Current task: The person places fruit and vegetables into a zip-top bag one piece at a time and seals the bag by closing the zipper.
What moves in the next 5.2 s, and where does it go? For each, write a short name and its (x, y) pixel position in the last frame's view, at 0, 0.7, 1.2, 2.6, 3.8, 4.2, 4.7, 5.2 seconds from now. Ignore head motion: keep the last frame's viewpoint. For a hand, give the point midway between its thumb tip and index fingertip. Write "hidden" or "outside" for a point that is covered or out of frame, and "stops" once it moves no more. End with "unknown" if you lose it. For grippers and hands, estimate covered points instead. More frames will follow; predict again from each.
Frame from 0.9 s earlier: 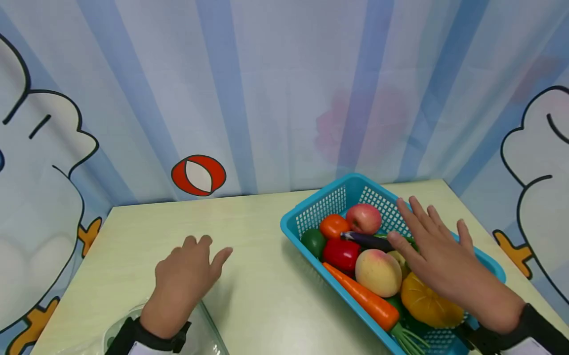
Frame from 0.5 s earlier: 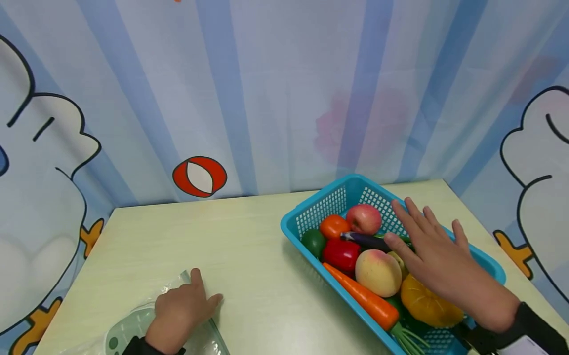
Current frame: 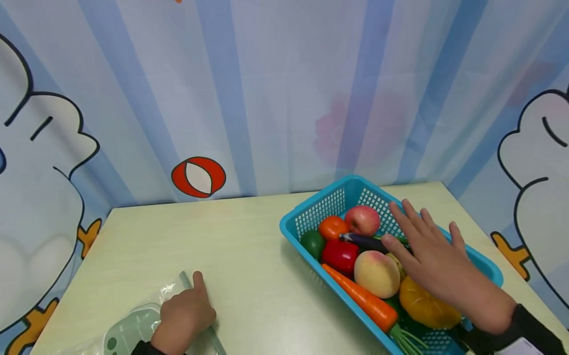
clear zip-top bag with green print: (153, 327) (172, 312) (211, 297) (257, 290) (270, 268) (260, 263) (251, 275) (253, 287)
left hand: (207, 284) (221, 248) (249, 234) (287, 216) (259, 213) (236, 210) (223, 214) (225, 243)
right hand: (379, 218) (369, 217) (354, 219) (295, 243) (315, 235) (319, 232) (317, 230) (318, 244)

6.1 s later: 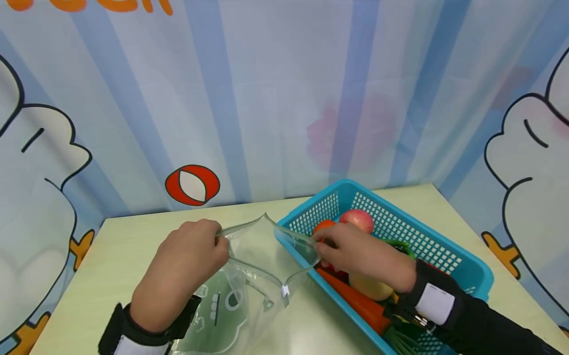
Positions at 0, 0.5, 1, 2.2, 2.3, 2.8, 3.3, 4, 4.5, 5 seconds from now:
clear zip-top bag with green print: (242, 291) (239, 290) (236, 289) (232, 285) (232, 284) (232, 285) (234, 286) (233, 287) (233, 286) (241, 282)
pinkish-red apple: (357, 222) (357, 222) (357, 222) (352, 223) (352, 223) (351, 223) (350, 207) (299, 214) (269, 243) (261, 253)
left hand: (218, 244) (223, 238) (232, 232) (233, 229) (232, 230) (230, 232) (232, 233) (229, 235) (233, 234) (234, 233)
right hand: (312, 248) (327, 216) (347, 203) (342, 216) (342, 216) (341, 216) (341, 199) (295, 207) (266, 235) (257, 244)

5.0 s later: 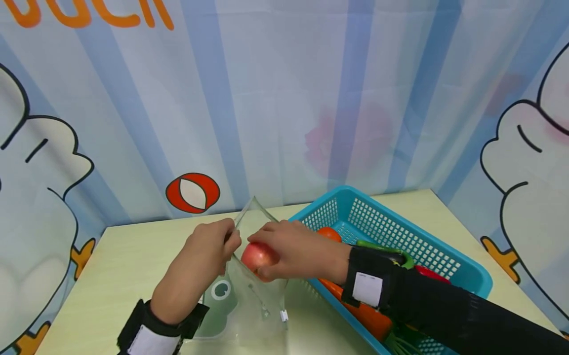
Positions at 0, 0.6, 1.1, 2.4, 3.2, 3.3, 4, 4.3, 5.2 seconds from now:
clear zip-top bag with green print: (240, 288) (242, 285) (242, 284) (235, 269) (242, 268) stops
pinkish-red apple: (260, 258) (244, 263) stops
left hand: (233, 239) (233, 240) (231, 239) (203, 223) (221, 224) (225, 225) (229, 227) stops
right hand: (256, 250) (267, 243) (282, 234) (294, 227) (311, 217) (319, 214) (320, 233) (318, 235) (319, 240)

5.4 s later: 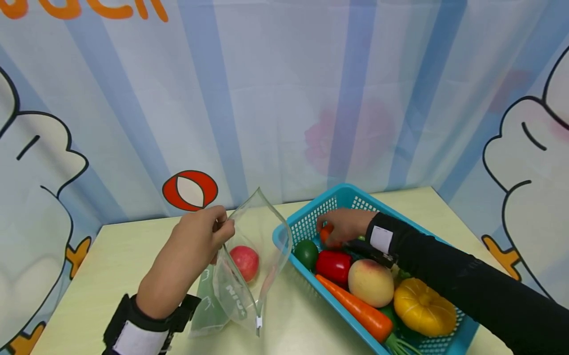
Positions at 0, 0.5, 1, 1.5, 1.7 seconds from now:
orange-red tomato: (329, 235) (329, 228) (323, 218) (311, 216) (303, 217)
right hand: (319, 234) (316, 226) (310, 216) (297, 215) (289, 217)

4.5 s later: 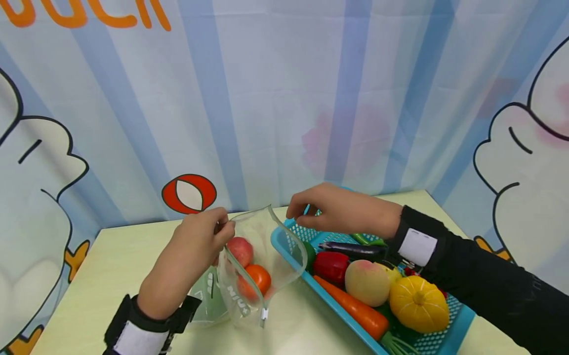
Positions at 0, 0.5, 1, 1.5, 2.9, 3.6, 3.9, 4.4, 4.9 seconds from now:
dark purple eggplant: (357, 250) (357, 250) (357, 252) (357, 254) (340, 224) (300, 246) (277, 253) (257, 262) (260, 273)
right hand: (292, 221) (315, 228) (339, 245) (347, 251) (320, 220) (289, 249) (275, 255) (270, 261) (262, 259)

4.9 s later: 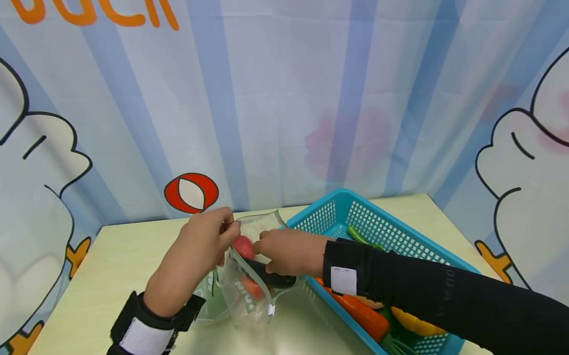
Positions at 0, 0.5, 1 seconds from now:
clear zip-top bag with green print: (249, 274) (248, 274) (241, 261)
left hand: (237, 230) (232, 228) (221, 216)
right hand: (264, 259) (303, 245) (301, 224)

